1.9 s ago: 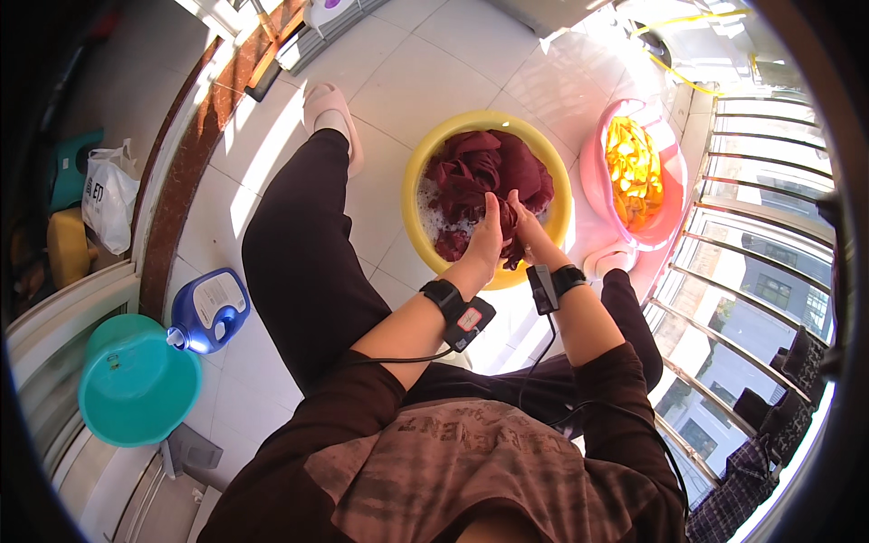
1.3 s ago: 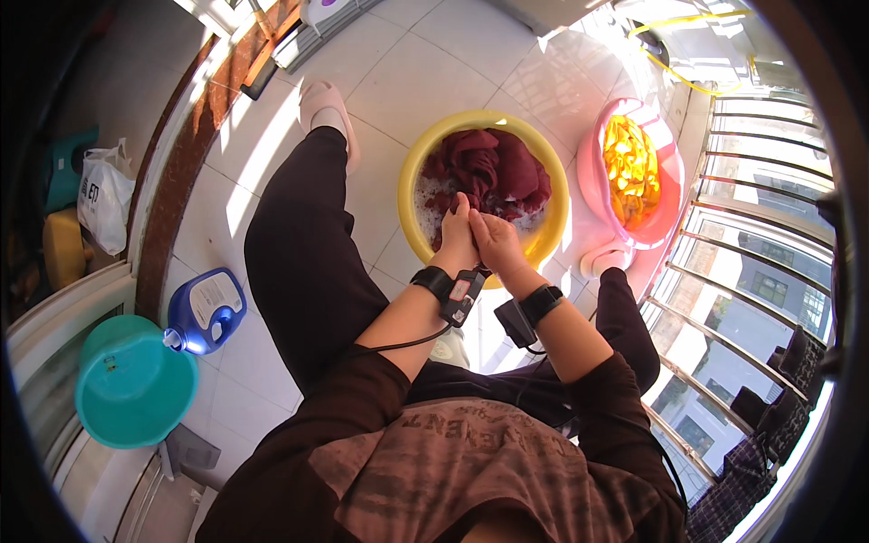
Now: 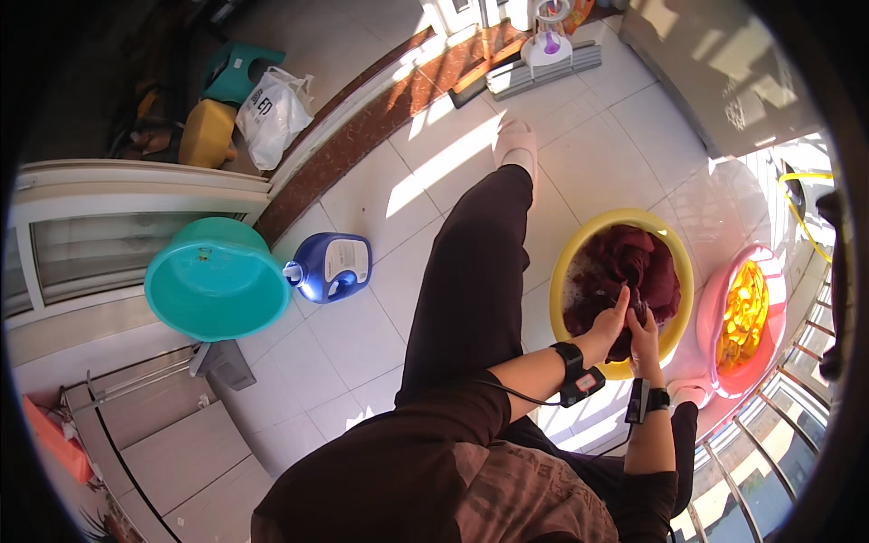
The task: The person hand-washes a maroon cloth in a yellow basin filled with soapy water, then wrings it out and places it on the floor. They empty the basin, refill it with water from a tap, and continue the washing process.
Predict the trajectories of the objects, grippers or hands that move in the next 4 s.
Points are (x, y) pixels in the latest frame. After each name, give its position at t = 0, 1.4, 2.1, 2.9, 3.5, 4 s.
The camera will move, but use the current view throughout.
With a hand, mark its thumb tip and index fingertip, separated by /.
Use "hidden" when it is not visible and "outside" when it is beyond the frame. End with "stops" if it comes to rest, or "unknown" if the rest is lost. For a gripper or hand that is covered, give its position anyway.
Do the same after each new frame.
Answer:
maroon cloth: (626, 276) (637, 277) (639, 274) (636, 275) (643, 281) (636, 287)
left hand: (627, 287)/(627, 320) (636, 287)/(636, 293) (620, 292)/(625, 292) (628, 309)/(628, 314) (628, 288)/(638, 302) (636, 314)/(641, 304)
right hand: (632, 308)/(628, 305) (654, 303)/(639, 300) (629, 304)/(624, 311) (618, 318)/(619, 321) (616, 337)/(627, 322) (640, 328)/(641, 314)

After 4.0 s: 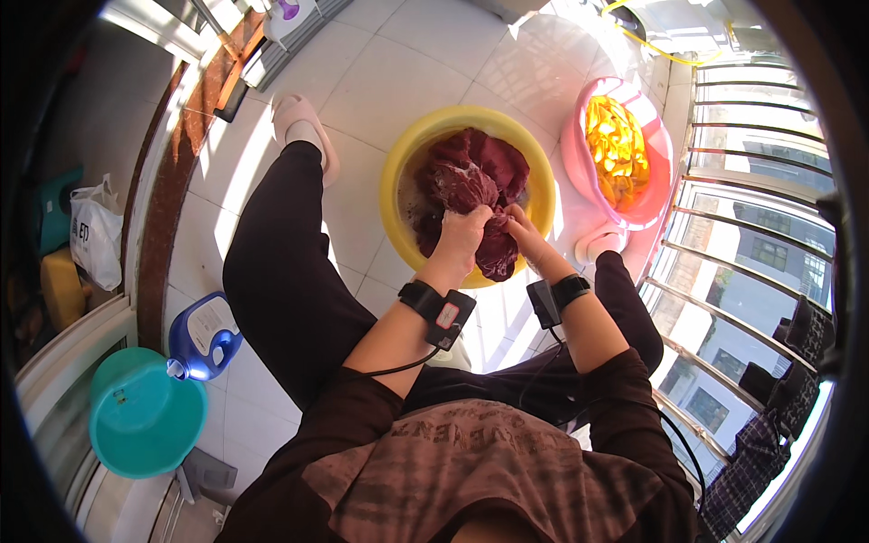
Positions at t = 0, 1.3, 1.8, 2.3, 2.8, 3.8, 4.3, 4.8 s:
maroon cloth: (474, 183) (462, 195) (471, 194) (496, 197) (474, 205) (458, 208) (483, 220) (486, 198)
left hand: (488, 210)/(489, 197) (522, 251)/(507, 217) (478, 194)/(495, 197) (540, 236)/(548, 214) (460, 197)/(487, 210) (515, 260)/(501, 249) (467, 184)/(490, 189) (462, 167)/(475, 175)
right hand: (502, 220)/(497, 205) (486, 220)/(504, 187) (481, 259)/(485, 237) (575, 199)/(542, 189) (488, 236)/(493, 213) (476, 233)/(491, 201) (484, 254)/(483, 224) (516, 170)/(518, 168)

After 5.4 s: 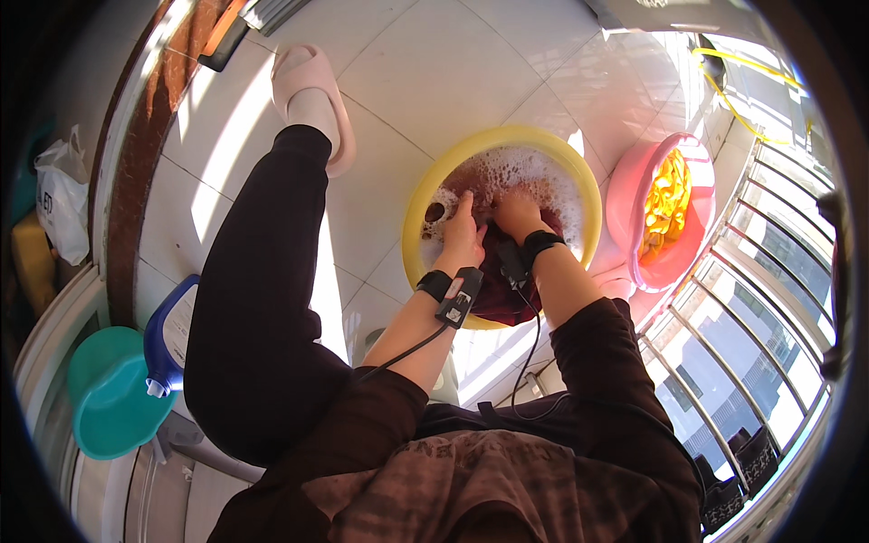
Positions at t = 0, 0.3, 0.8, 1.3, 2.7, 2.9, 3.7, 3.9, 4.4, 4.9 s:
maroon cloth: (497, 261) (504, 259) (523, 242) (485, 252) (487, 255) (497, 252) (490, 245) (482, 253) (519, 248) (544, 309)
left hand: (466, 192)/(469, 196) (458, 177)/(478, 181) (521, 206)/(529, 200) (451, 194)/(460, 194) (462, 199)/(451, 192) (480, 184)/(463, 174) (470, 202)/(467, 193) (467, 199)/(472, 194) (529, 216)/(523, 203) (576, 287)/(576, 261)
right hand: (493, 216)/(492, 194) (507, 229)/(506, 214) (536, 215)/(534, 207) (484, 217)/(480, 186) (478, 220)/(479, 194) (491, 202)/(492, 181) (486, 220)/(496, 181) (481, 214)/(486, 199) (522, 255)/(522, 232) (570, 312)/(603, 269)

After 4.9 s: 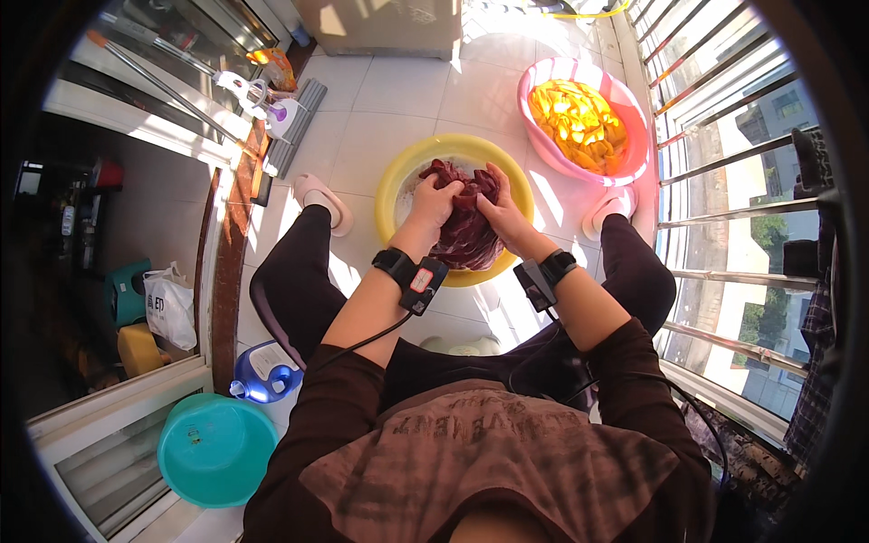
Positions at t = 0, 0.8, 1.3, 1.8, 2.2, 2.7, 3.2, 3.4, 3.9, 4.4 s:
maroon cloth: (464, 214) (434, 148) (480, 121) (453, 225) (450, 254) (444, 230) (451, 164) (466, 187) (473, 220) (468, 241)
left hand: (460, 181)/(458, 173) (403, 165)/(339, 115) (455, 205)/(450, 183) (422, 246)/(429, 233) (427, 254)/(428, 256) (425, 234)/(429, 225) (424, 149)/(442, 124) (452, 181)/(460, 146) (457, 257)/(457, 211) (450, 257)/(445, 240)
right hand: (473, 199)/(486, 166) (439, 111)/(425, 95) (518, 75)/(505, 64) (471, 235)/(478, 193) (474, 245)/(468, 241) (459, 245)/(451, 209) (439, 191)/(455, 100) (451, 194)/(466, 128) (489, 234)/(477, 211) (485, 240)/(484, 239)

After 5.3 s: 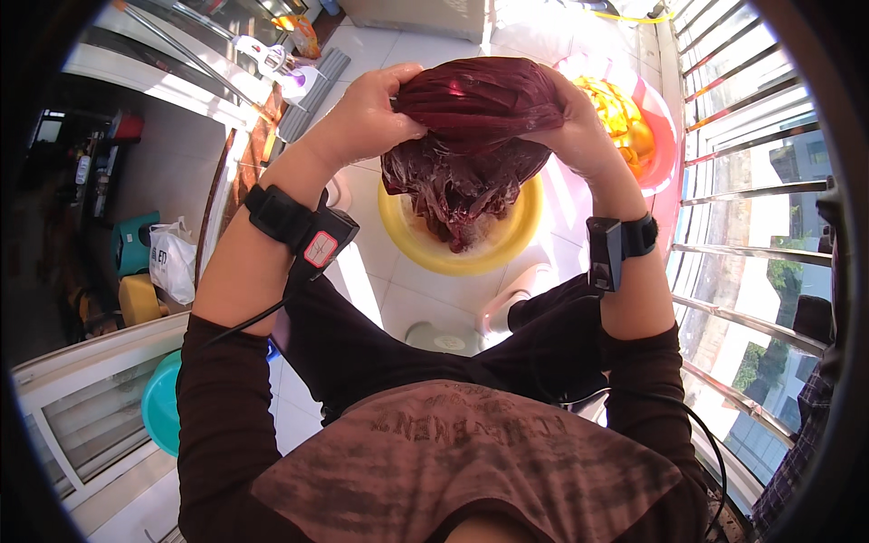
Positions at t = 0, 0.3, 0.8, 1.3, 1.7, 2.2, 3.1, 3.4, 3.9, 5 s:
maroon cloth: (470, 136) (457, 183) (464, 224) (462, 222) (463, 194) (432, 130) (469, 231) (469, 223) (468, 182) (459, 212)
left hand: (425, 125)/(441, 94) (427, 182)/(439, 167) (442, 240)/(446, 221) (443, 222)/(444, 212) (461, 197)/(468, 178) (449, 73)/(461, 25) (448, 243)/(453, 230) (444, 236)/(447, 229) (461, 182)/(458, 166) (459, 227)/(453, 191)
right hand: (510, 126)/(508, 74) (481, 177)/(481, 146) (492, 242)/(479, 210) (493, 230)/(486, 216) (468, 204)/(448, 144) (427, 81)/outside (485, 243)/(481, 236) (490, 235)/(488, 233) (467, 183)/(468, 157) (460, 242)/(443, 184)

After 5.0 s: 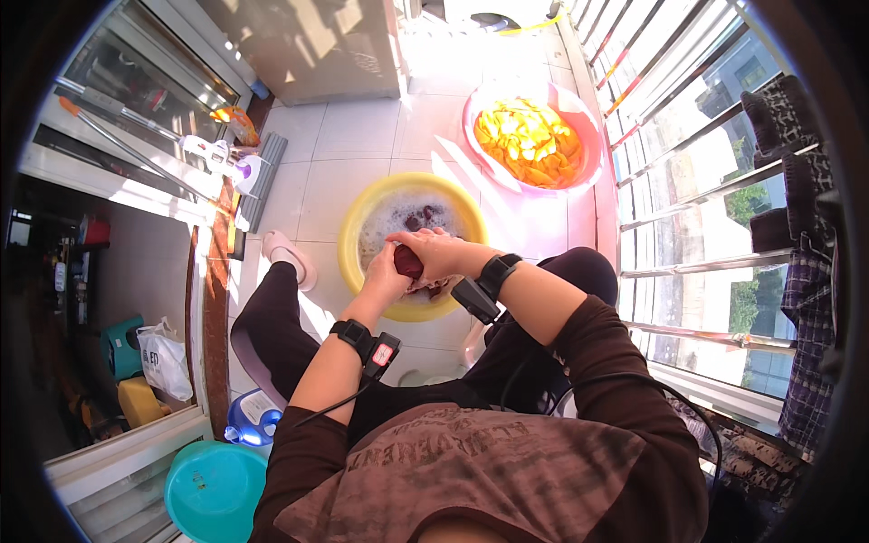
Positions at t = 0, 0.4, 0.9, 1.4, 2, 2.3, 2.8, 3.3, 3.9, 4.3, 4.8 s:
maroon cloth: (411, 262) (407, 249) (356, 195) (392, 230) (431, 261) (435, 275) (418, 253) (401, 222) (390, 210) (402, 188) (392, 213)
left hand: (415, 275)/(402, 245) (384, 257)/(378, 233) (255, 145)/(266, 93) (361, 228)/(355, 206) (416, 291)/(420, 268) (416, 289)/(417, 288) (404, 267)/(402, 251) (398, 224)/(403, 191) (328, 188)/(349, 184) (386, 212)/(416, 190) (388, 223)/(409, 213)
right hand: (418, 288)/(390, 241) (423, 252)/(411, 206) (463, 184)/(465, 169) (481, 187)/(460, 194) (473, 214)/(467, 219) (471, 216)/(466, 221) (447, 239)/(447, 218) (398, 274)/(408, 185) (388, 238)/(380, 192) (390, 185)/(395, 165) (405, 167)/(388, 163)

